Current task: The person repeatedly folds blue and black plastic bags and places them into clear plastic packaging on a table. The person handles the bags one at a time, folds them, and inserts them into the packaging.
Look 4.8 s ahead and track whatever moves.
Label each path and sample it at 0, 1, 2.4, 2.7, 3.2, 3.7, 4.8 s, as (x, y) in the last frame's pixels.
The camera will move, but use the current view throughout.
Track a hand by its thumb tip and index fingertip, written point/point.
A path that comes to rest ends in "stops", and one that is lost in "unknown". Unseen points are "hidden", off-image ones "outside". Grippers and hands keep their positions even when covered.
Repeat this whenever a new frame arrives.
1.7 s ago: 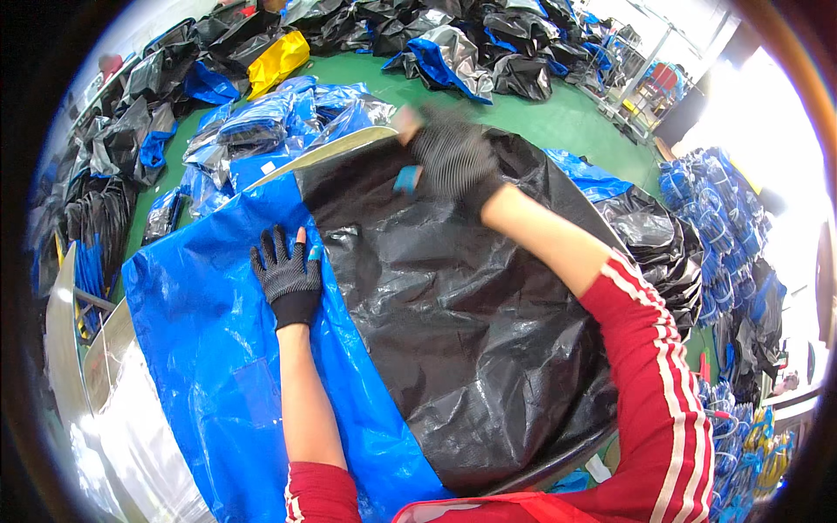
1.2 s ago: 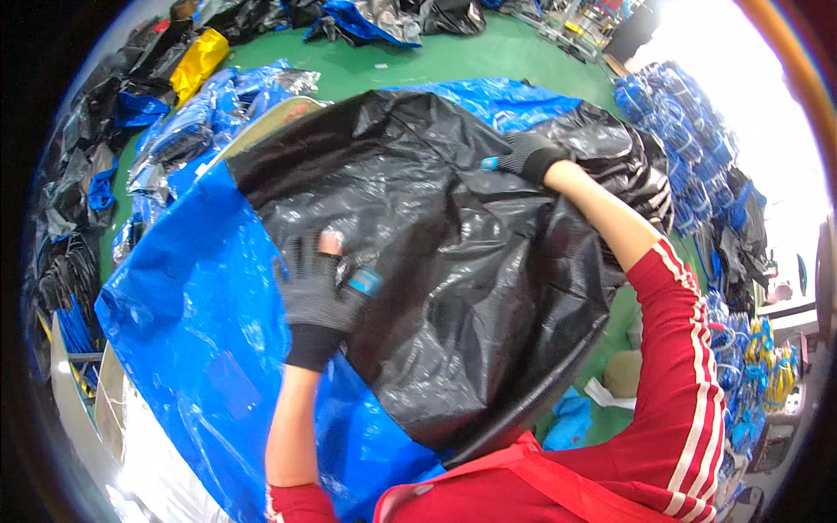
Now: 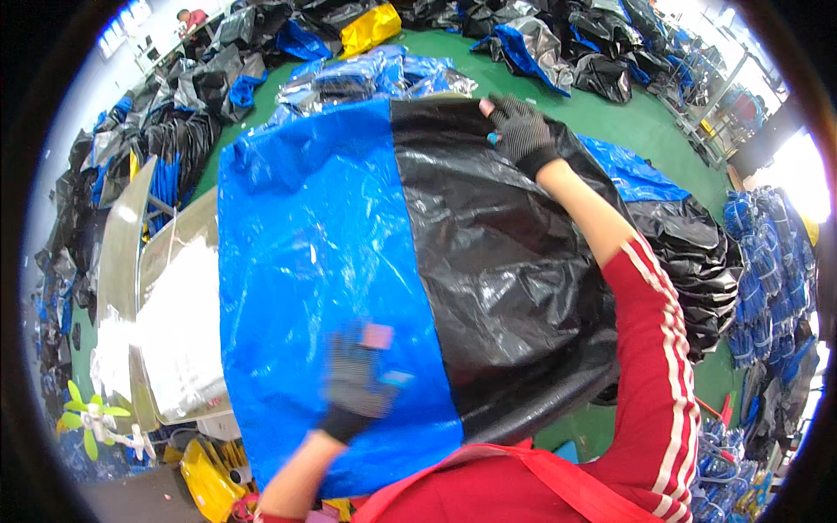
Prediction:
blue and black plastic bag: (405, 281) (397, 297) (402, 298) (426, 301) (452, 294) (407, 306) (405, 314)
left hand: (400, 382)/(377, 337) (388, 366)/(375, 320) (232, 293)/(242, 279) (238, 306)/(206, 278) (338, 323)/(331, 286) (492, 302)/(498, 236) (503, 302)/(516, 268)
right hand: (488, 139)/(485, 102) (529, 348)/(505, 325) (550, 349)/(520, 311) (513, 298)/(505, 252) (656, 255)/(658, 247) (541, 257)/(565, 242) (529, 252)/(527, 222)

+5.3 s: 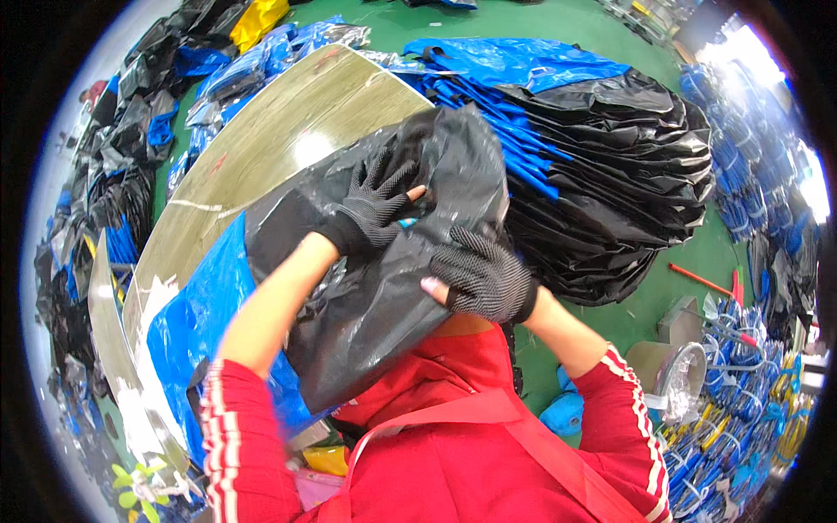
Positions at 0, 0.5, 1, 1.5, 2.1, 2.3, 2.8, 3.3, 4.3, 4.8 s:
blue and black plastic bag: (333, 281) (328, 285) (318, 282) (304, 291) (329, 267) (322, 256) (324, 269) (342, 247) (288, 273) (285, 298)
left hand: (408, 226)/(424, 185) (353, 283)/(356, 250) (274, 345)/(284, 317) (235, 413)/(232, 403) (315, 272)/(291, 225) (323, 263)/(301, 224) (210, 313)/(202, 300) (377, 243)/(361, 204) (319, 315)/(319, 270) (309, 261)/(292, 227)
right hand: (450, 294)/(433, 284) (385, 192)/(390, 178) (417, 158)/(433, 150) (418, 120)/(436, 115) (437, 137)/(452, 134) (375, 157)/(359, 126) (375, 212)/(355, 178) (471, 134)/(460, 113) (344, 318)/(306, 280) (299, 268)/(294, 215)

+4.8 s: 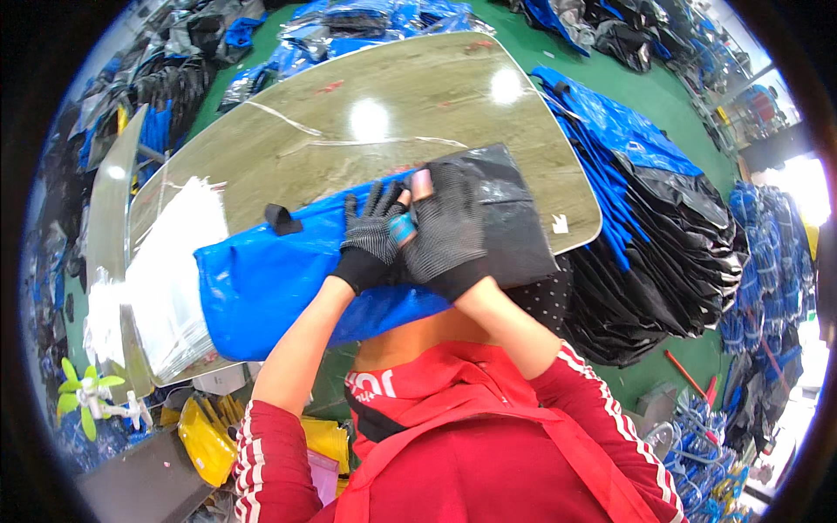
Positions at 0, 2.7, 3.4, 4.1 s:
blue and black plastic bag: (373, 261) (439, 221) (461, 247) (482, 276)
clear plastic packaging sleeve: (173, 277) (237, 239) (280, 234) (294, 233)
left hand: (411, 234)/(405, 191) (333, 237)/(328, 233) (354, 260)/(346, 236) (342, 261)/(331, 255)
right hand: (408, 238)/(427, 183) (496, 232)/(492, 205) (525, 238)/(517, 208) (540, 258)/(529, 235)

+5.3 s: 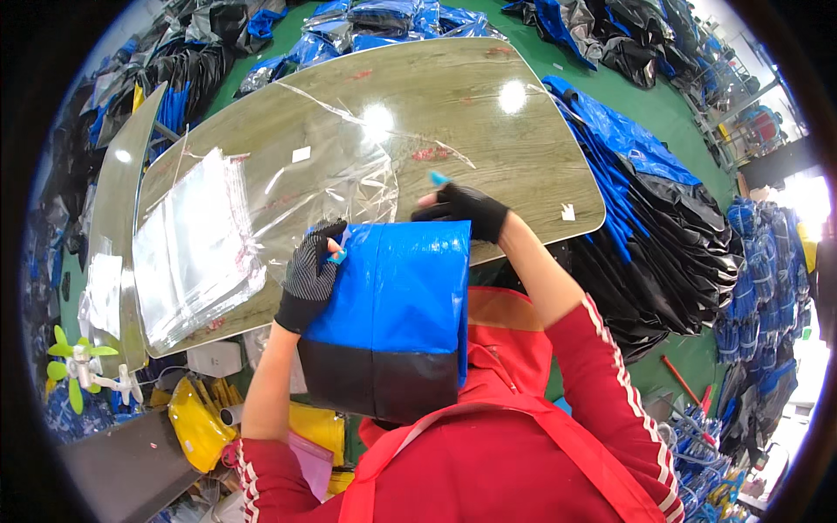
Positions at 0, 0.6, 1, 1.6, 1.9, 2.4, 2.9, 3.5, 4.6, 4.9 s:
blue and black plastic bag: (390, 318) (397, 315) (394, 319) (397, 326) (426, 321) (432, 323) (438, 327) (445, 322) (439, 318) (446, 322)
clear plastic packaging sleeve: (327, 196) (358, 171) (378, 180) (386, 184) (413, 187) (417, 186) (439, 221) (453, 229) (429, 251) (438, 267)
left hand: (340, 255)/(336, 249) (349, 254)/(346, 237) (318, 252)/(309, 241) (330, 263)/(332, 261) (363, 275)/(356, 266) (337, 259)/(340, 256) (367, 305)/(365, 301) (401, 379)/(387, 352) (352, 344)/(358, 321) (402, 345)/(390, 327)
right hand: (428, 202)/(421, 208) (449, 231)/(459, 234) (469, 246)/(465, 252) (476, 266)/(473, 270) (490, 277)/(481, 276) (503, 267)/(491, 275) (499, 329)/(501, 328) (502, 393)/(501, 368) (502, 369)/(497, 343) (500, 368)/(499, 349)

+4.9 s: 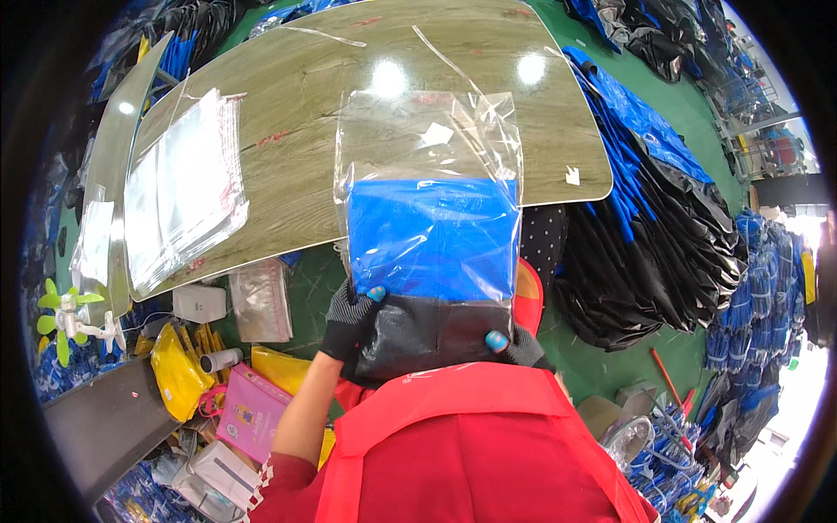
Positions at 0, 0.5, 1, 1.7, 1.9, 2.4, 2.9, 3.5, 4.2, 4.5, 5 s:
blue and black plastic bag: (432, 275) (424, 272) (430, 270) (468, 106) (495, 136) (454, 105) (441, 65) (446, 261) (427, 236) (426, 234) (430, 219)
clear plastic packaging sleeve: (429, 216) (418, 230) (427, 235) (454, 94) (495, 136) (461, 90) (446, 30) (445, 235) (428, 206) (427, 209) (431, 215)
thin adhesive backing strip: hidden hidden hidden hidden hidden hidden hidden hidden (364, 98) (637, 64) (514, 92)
left hand: (382, 294)/(372, 275) (386, 321)/(377, 287) (362, 285)/(361, 256) (458, 264)/(456, 247) (443, 214)/(429, 148) (311, 86)/(311, 60) (250, 7)/outside (301, 80)/(313, 79) (353, 110)/(356, 103) (334, 100)/(351, 104) (310, 175)/(326, 170)
right hand: (484, 331)/(486, 311) (471, 329)/(471, 304) (490, 288)/(476, 267) (515, 197)/(536, 146) (540, 201)/(571, 130) (584, 101)/(561, 93) (600, 18)/(606, 13) (577, 95)/(574, 92) (380, 97)/(384, 85) (647, 59)/(650, 64) (539, 188)/(520, 172)

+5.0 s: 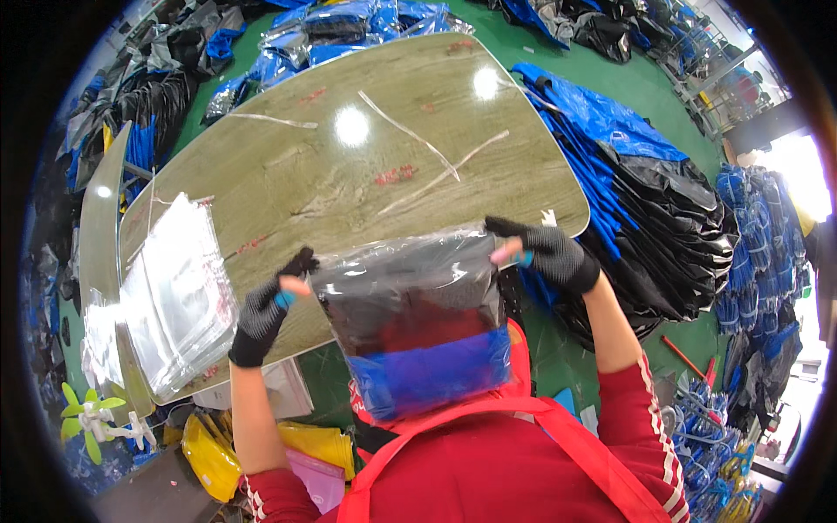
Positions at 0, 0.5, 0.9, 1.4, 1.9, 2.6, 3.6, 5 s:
blue and black plastic bag: (416, 324) (422, 335) (325, 154) (309, 52) stops
clear plastic packaging sleeve: (416, 320) (422, 328) (323, 146) (309, 52) stops
left hand: (296, 290)/(309, 280) (411, 318)/(405, 270) (291, 288)/(295, 286) (372, 300)/(360, 227) (359, 283)/(366, 245) (370, 299)/(400, 254) (413, 249)/(445, 212) (443, 290)/(427, 278)
right hand: (515, 252)/(494, 240) (448, 285)/(446, 243) (405, 145)/(410, 154) (366, 320)/(353, 294) (406, 307)/(386, 282) (419, 317)/(394, 309) (412, 280)/(435, 258) (451, 366)/(436, 259)

